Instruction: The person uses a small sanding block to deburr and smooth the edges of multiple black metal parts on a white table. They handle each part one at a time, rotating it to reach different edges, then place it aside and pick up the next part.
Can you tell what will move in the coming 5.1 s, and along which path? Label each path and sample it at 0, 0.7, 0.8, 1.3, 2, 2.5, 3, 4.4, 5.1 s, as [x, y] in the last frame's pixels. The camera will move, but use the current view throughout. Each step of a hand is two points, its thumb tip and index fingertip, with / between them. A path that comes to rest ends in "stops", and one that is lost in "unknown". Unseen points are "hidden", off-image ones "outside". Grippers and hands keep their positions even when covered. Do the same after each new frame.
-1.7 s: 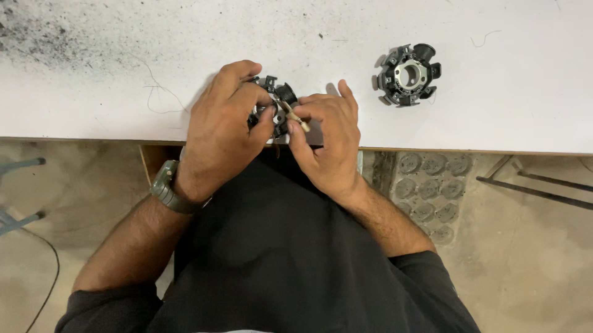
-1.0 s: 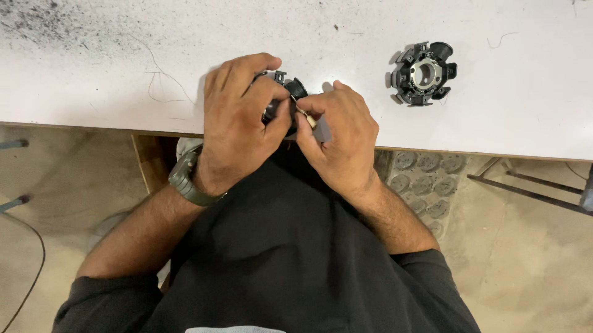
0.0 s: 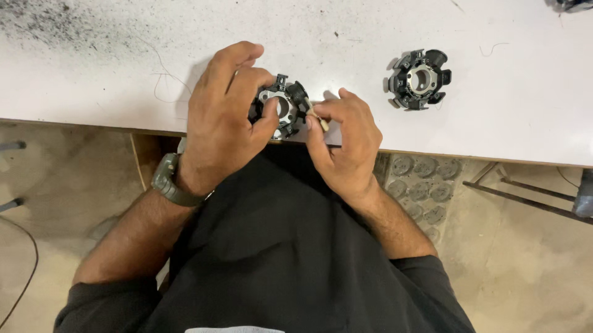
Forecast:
small blade tool with taped handle: [318, 117] [315, 112] [316, 112] [306, 124] [300, 123] [367, 113] [426, 61] [301, 110] [298, 110]
black stator with silver hub: [279, 107] [279, 109] [278, 108] [287, 116] [283, 117] [351, 109] [408, 68] [413, 67] [413, 67]
black stator with silver hub: [420, 80] [420, 80] [420, 80] [420, 80] [420, 80] [420, 80] [467, 43] stops
black stator with silver hub: hidden hidden hidden hidden hidden hidden outside [275, 99] [275, 99]
left hand: [273, 102]/[265, 84] [272, 91]/[274, 84] [267, 97]/[272, 91] [275, 105]/[276, 94] [261, 113]/[264, 105] unknown
right hand: [311, 114]/[319, 108] [308, 112]/[315, 106] [307, 110]/[314, 105] [297, 124]/[303, 117] [294, 123]/[299, 116] [356, 106]/[364, 101] [421, 67]/[432, 62] [295, 110]/[299, 99] [293, 108]/[295, 100]

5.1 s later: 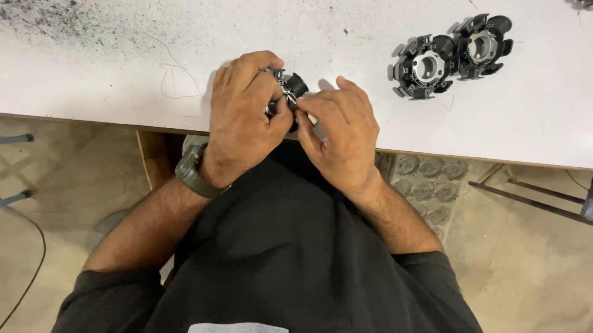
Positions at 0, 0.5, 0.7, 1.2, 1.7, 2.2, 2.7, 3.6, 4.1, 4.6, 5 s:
small blade tool with taped handle: [305, 112] [318, 109] [314, 107] [305, 119] [305, 118] [293, 101] [468, 114] [483, 125] [475, 97] [365, 84] [326, 77]
black stator with silver hub: [282, 99] [278, 103] [279, 104] [285, 110] [284, 111] [283, 111] [401, 85] outside outside stops
small black bobbin: hidden hidden hidden hidden hidden hidden hidden hidden outside outside [310, 98]
left hand: [280, 101]/[275, 99] [271, 97]/[266, 74] [270, 85]/[267, 76] [275, 96]/[273, 87] [265, 101]/[266, 91] [266, 94]/[263, 83] [399, 120]/[421, 33] [589, 78]/outside [258, 127]/[271, 85] outside [288, 100]/[303, 59]
right hand: [299, 109]/[302, 102] [312, 108]/[318, 101] [310, 105]/[315, 98] [299, 118]/[303, 110] [298, 115]/[301, 109] [298, 115]/[300, 109] [462, 126]/[479, 122] [485, 133]/[501, 135] [462, 106]/[477, 101] [363, 98]/[362, 91] [303, 115]/[318, 89]

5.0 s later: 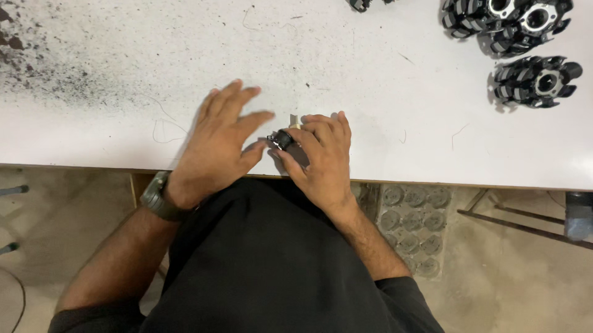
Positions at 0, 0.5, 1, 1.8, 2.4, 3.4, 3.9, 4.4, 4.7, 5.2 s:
small blade tool with taped handle: [295, 122] [299, 135] [308, 143] [283, 164] [277, 168] [294, 135] [289, 137] [290, 139] [287, 140] [295, 160]
small black bobbin: [281, 140] [280, 148] [278, 149] [279, 148] [276, 147] [275, 150] [273, 153] [270, 154] [272, 157] [279, 156]
left hand: [262, 142]/[272, 109] [272, 150]/[275, 146] [277, 150]/[274, 154] [275, 153]/[274, 156] [267, 156]/[265, 154] [259, 151]/[261, 143] [260, 156]/[259, 155] [249, 153]/[250, 156] [260, 161]/[261, 158] [260, 164]/[252, 163]
right hand: [278, 154]/[288, 132] [277, 162]/[293, 146] [287, 164]/[298, 156] [282, 169]/[286, 165] [281, 172]/[284, 174] [275, 163]/[283, 144] [273, 168]/[281, 149] [272, 169]/[282, 153] [271, 171]/[280, 154] [287, 173]/[290, 167]

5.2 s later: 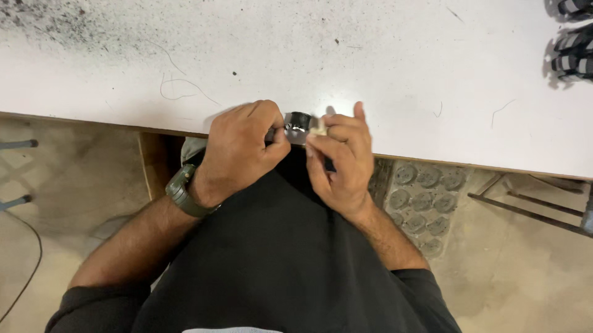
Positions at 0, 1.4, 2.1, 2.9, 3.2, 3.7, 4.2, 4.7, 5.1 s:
small blade tool with taped handle: [317, 129] [339, 97] [316, 104] [297, 144] [297, 145] [298, 142] [297, 144] [297, 143] [294, 137]
small black bobbin: [297, 123] [363, 57] stops
small black bobbin: hidden [227, 39] [292, 121] [290, 120] stops
left hand: [278, 130]/[270, 129] [255, 60]/[256, 23] [276, 127]/[275, 125] [283, 133]/[281, 133] [275, 126]/[274, 124] [282, 123]/[280, 124] [285, 126]/[284, 130] [278, 122]/[277, 125] [277, 126]/[277, 125]
right hand: [306, 142]/[311, 136] [336, 110]/[331, 100] [292, 135]/[304, 118] [293, 141]/[295, 135] [294, 140]/[297, 137] [296, 138]/[297, 134] [293, 141]/[297, 135] [294, 141]/[298, 139] [296, 137]/[294, 137]

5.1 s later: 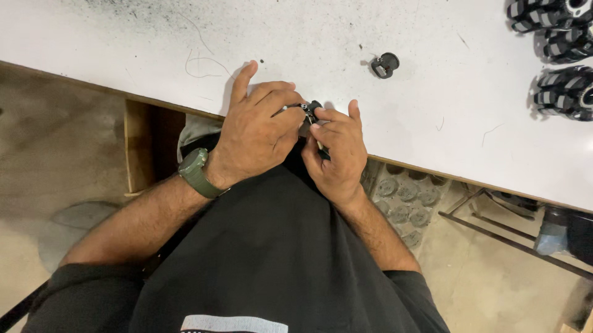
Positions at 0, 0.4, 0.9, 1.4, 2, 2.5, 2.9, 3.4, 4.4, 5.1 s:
small blade tool with taped handle: [312, 132] [339, 115] [333, 108] [326, 108] [318, 139] [315, 132] [338, 116] [364, 98] [339, 116] [312, 146]
small black bobbin: [312, 111] [315, 115] [309, 114] [306, 120] [314, 120] [315, 118] [372, 74] [390, 59] stops
small black bobbin: hidden hidden hidden hidden hidden hidden hidden outside [311, 123] [308, 122]
left hand: [300, 120]/[300, 119] [298, 117]/[307, 92] [288, 120]/[291, 113] [295, 114]/[295, 110] [297, 123]/[291, 120] [302, 123]/[295, 120] unknown
right hand: [313, 133]/[314, 132] [326, 134]/[327, 121] [304, 129]/[319, 115] [303, 134]/[315, 118] [316, 141]/[324, 135] [316, 138]/[319, 133] [367, 95]/[368, 86] [355, 120]/[354, 102] [309, 139]/[329, 124] [307, 146]/[317, 140]

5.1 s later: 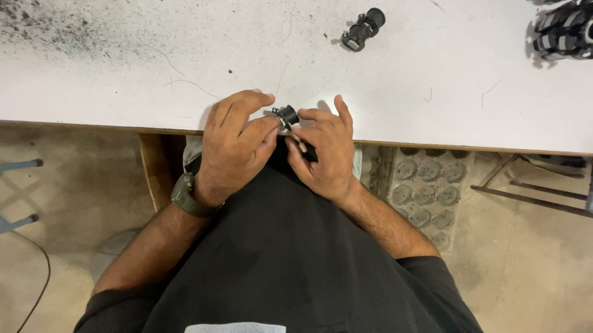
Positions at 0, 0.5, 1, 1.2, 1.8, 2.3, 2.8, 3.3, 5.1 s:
small blade tool with taped handle: [296, 139] [296, 139] [296, 138] [287, 133] [289, 129] [306, 95] [302, 101] [308, 100] [323, 85]
small black bobbin: [286, 116] [286, 115] [286, 112] [283, 112] [285, 113] [289, 111] [288, 118] [289, 118] [394, 20]
left hand: [275, 128]/[275, 120] [275, 128]/[276, 124] [273, 124]/[272, 118] [274, 121]/[273, 119] [272, 121]/[271, 117] [279, 113]/[280, 106] [276, 127]/[278, 121] [271, 122]/[268, 122] unknown
right hand: [292, 140]/[297, 132] [290, 136]/[293, 129] [293, 135]/[296, 133] [290, 136]/[294, 138] [291, 132]/[288, 131] [287, 124]/[296, 104] [285, 133]/[294, 111] [290, 133]/[294, 111] [325, 102]/[318, 92]

